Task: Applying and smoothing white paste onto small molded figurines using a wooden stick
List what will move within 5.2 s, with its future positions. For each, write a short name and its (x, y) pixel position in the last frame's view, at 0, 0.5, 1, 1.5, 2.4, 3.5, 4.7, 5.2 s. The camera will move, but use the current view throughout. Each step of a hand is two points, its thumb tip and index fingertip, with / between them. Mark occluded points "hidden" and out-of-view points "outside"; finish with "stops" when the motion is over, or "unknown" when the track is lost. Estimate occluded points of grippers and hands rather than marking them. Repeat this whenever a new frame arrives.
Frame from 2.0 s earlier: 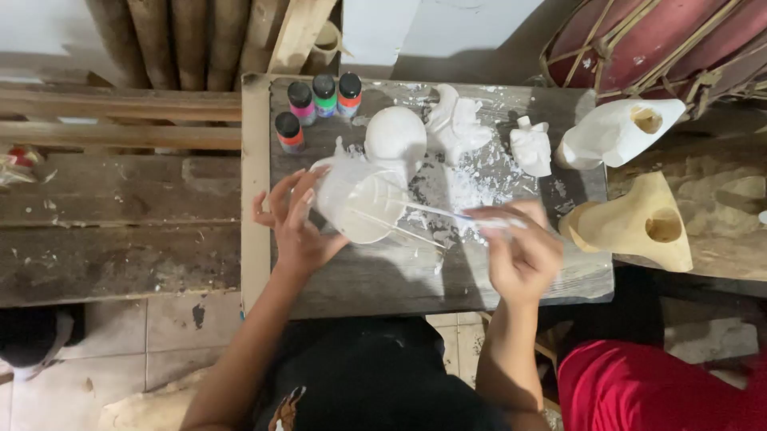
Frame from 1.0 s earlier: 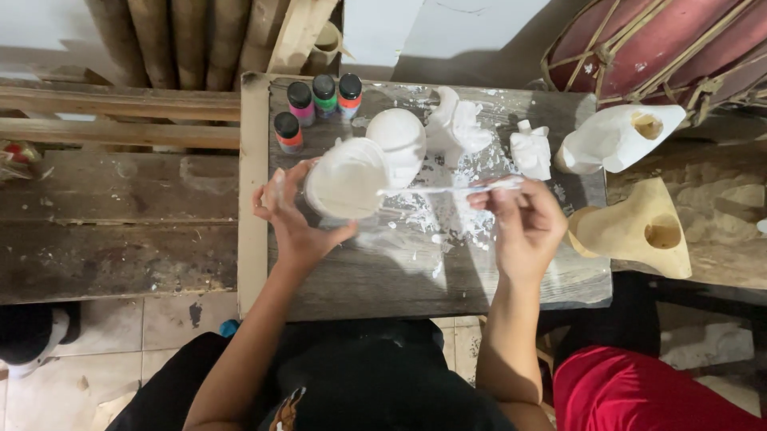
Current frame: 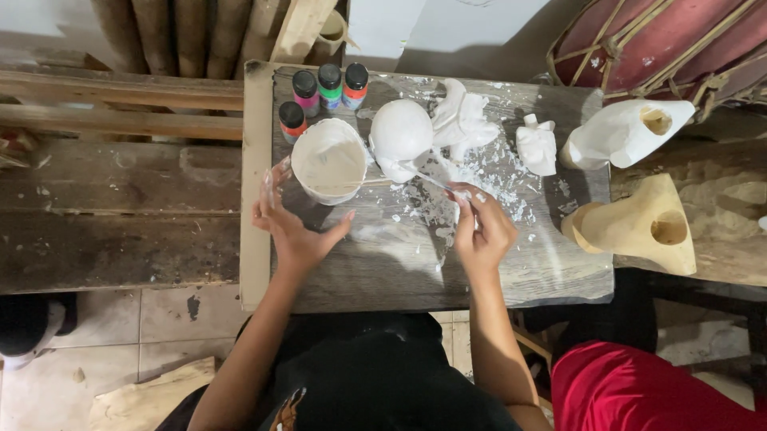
thin paste-coated applicator stick: (439, 184) (416, 185) (420, 192) (414, 187) (427, 199) (438, 197) (429, 201) (414, 202)
left hand: (348, 213)/(270, 180) (356, 221)/(290, 190) (359, 223)/(296, 191) (362, 225)/(300, 193) (359, 224)/(300, 193) (375, 242)/(375, 245) (382, 229)/(388, 212) (380, 227)/(384, 210)
right hand: (463, 195)/(459, 196) (434, 198)/(427, 198) (451, 211)/(438, 209) (434, 202)/(423, 196) (450, 220)/(435, 217) (463, 220)/(448, 219) (455, 225)/(443, 223) (432, 223)/(421, 222)

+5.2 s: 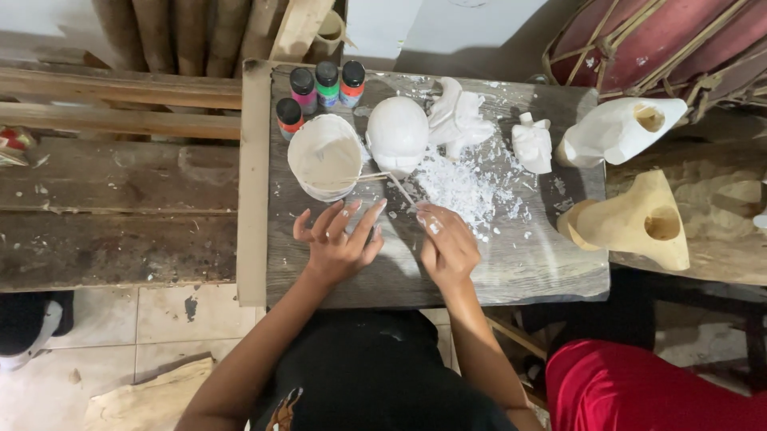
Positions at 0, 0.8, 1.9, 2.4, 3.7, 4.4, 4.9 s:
white plastic paste cup with stirring sticks: (326, 157) (326, 157) (326, 157) (326, 157) (326, 157) (349, 174) (379, 181)
thin paste-coated applicator stick: (410, 200) (399, 201) (412, 202) (407, 194) (436, 180) (493, 167) (425, 183)
left hand: (376, 225)/(380, 208) (372, 227)/(369, 207) (373, 227)/(370, 209) (372, 227)/(368, 208) (365, 225)/(352, 225) (370, 196)/(276, 177) (388, 202)/(341, 225)
right hand: (427, 221)/(417, 220) (410, 229)/(396, 217) (428, 232)/(415, 223) (421, 220)/(410, 211) (470, 202)/(458, 196) (545, 175)/(550, 174) (427, 185)/(416, 192)

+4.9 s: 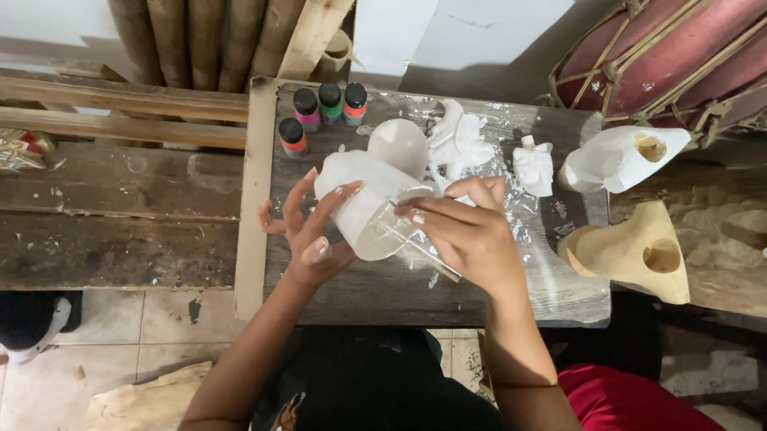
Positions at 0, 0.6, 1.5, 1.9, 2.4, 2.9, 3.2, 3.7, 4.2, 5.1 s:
white plastic paste cup with stirring sticks: (372, 204) (375, 207) (345, 198) stops
thin paste-coated applicator stick: (413, 210) (447, 205) (482, 143) (492, 153) (488, 164) (479, 159) (487, 146) (480, 181) (477, 157) (430, 194)
left hand: (381, 223)/(328, 249) (391, 236)/(311, 204) (367, 231)/(288, 197) (365, 231)/(289, 199) (359, 234)/(279, 201) (366, 241)/(289, 207) stops
right hand: (415, 212)/(404, 218) (494, 205)/(483, 203) (520, 150)/(518, 147) (533, 162)/(529, 155) (522, 171)/(517, 164) (513, 169)/(511, 159) (519, 156)/(518, 144) (514, 196)/(513, 188) (508, 168)/(506, 160) (452, 206)/(442, 204)

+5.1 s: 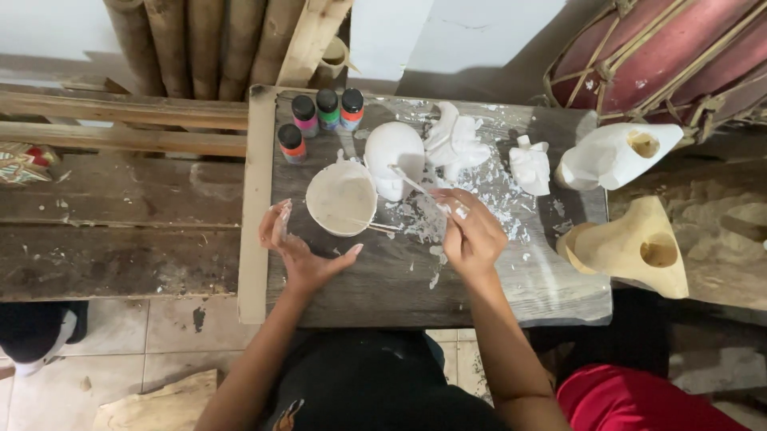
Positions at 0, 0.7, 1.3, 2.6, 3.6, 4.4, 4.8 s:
white plastic paste cup with stirring sticks: (342, 199) (342, 202) (349, 212) (328, 180) stops
thin paste-coated applicator stick: (427, 194) (434, 195) (381, 225) (443, 155) (411, 111) (402, 172) (393, 178)
left hand: (361, 244)/(286, 211) (362, 238)/(282, 205) (361, 234)/(311, 262) (358, 208)/(265, 182) (351, 242)/(278, 214) (349, 244)/(291, 222) (353, 244)/(298, 225)
right hand: (449, 205)/(439, 203) (472, 204)/(468, 204) (404, 231)/(396, 233) (491, 147)/(491, 147) (440, 96)/(435, 98) (431, 174)/(418, 179) (426, 184)/(409, 188)

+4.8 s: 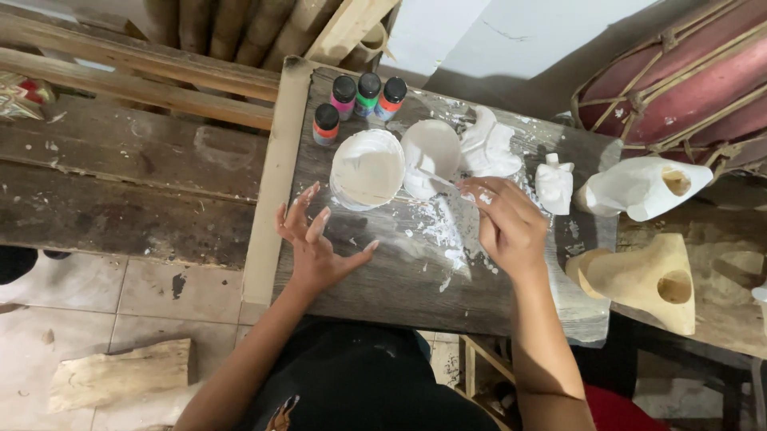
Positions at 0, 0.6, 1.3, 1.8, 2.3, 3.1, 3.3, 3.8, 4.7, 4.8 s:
thin paste-coated applicator stick: (446, 182) (436, 165) (431, 140) (430, 153) (428, 140) (454, 103) (468, 104) (498, 119) (505, 155) (505, 155)
left hand: (376, 239)/(329, 213) (401, 255)/(391, 240) (395, 249)/(388, 239) (392, 249)/(385, 239) (390, 247)/(385, 238) (392, 248)/(382, 240) (393, 249)/(384, 242) (390, 251)/(383, 243) (393, 260)/(394, 247) (390, 259)/(392, 249)
right hand: (481, 194)/(460, 195) (460, 163)/(447, 167) (457, 129)/(452, 132) (453, 145)/(442, 147) (446, 134)/(441, 134) (483, 90)/(480, 86) (497, 89)/(487, 90) (532, 110)/(523, 110) (539, 148)/(534, 145) (539, 150)/(532, 147)

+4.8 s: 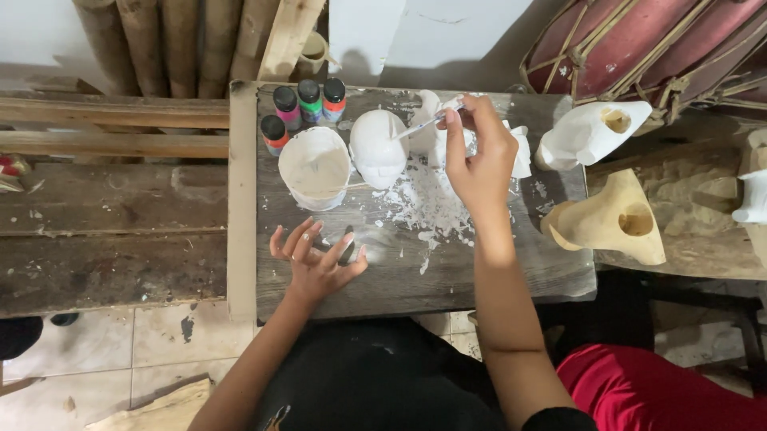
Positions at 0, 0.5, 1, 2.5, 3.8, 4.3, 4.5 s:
white plastic paste cup with stirring sticks: (315, 168) (315, 168) (315, 168) (315, 168) (316, 168) (355, 196) (366, 203)
thin paste-coated applicator stick: (428, 121) (430, 124) (435, 128) (442, 143) (456, 159) (397, 198) (386, 199)
left hand: (360, 248)/(354, 235) (359, 248)/(351, 235) (359, 249)/(350, 235) (363, 245)/(353, 234) (344, 196)/(262, 183) (367, 213)/(305, 211) (367, 209)/(332, 228)
right hand: (456, 109)/(450, 108) (454, 112)/(448, 111) (463, 119)/(462, 119) (476, 142)/(476, 140) (497, 164)/(500, 160) (417, 208)/(412, 205) (397, 203)/(388, 206)

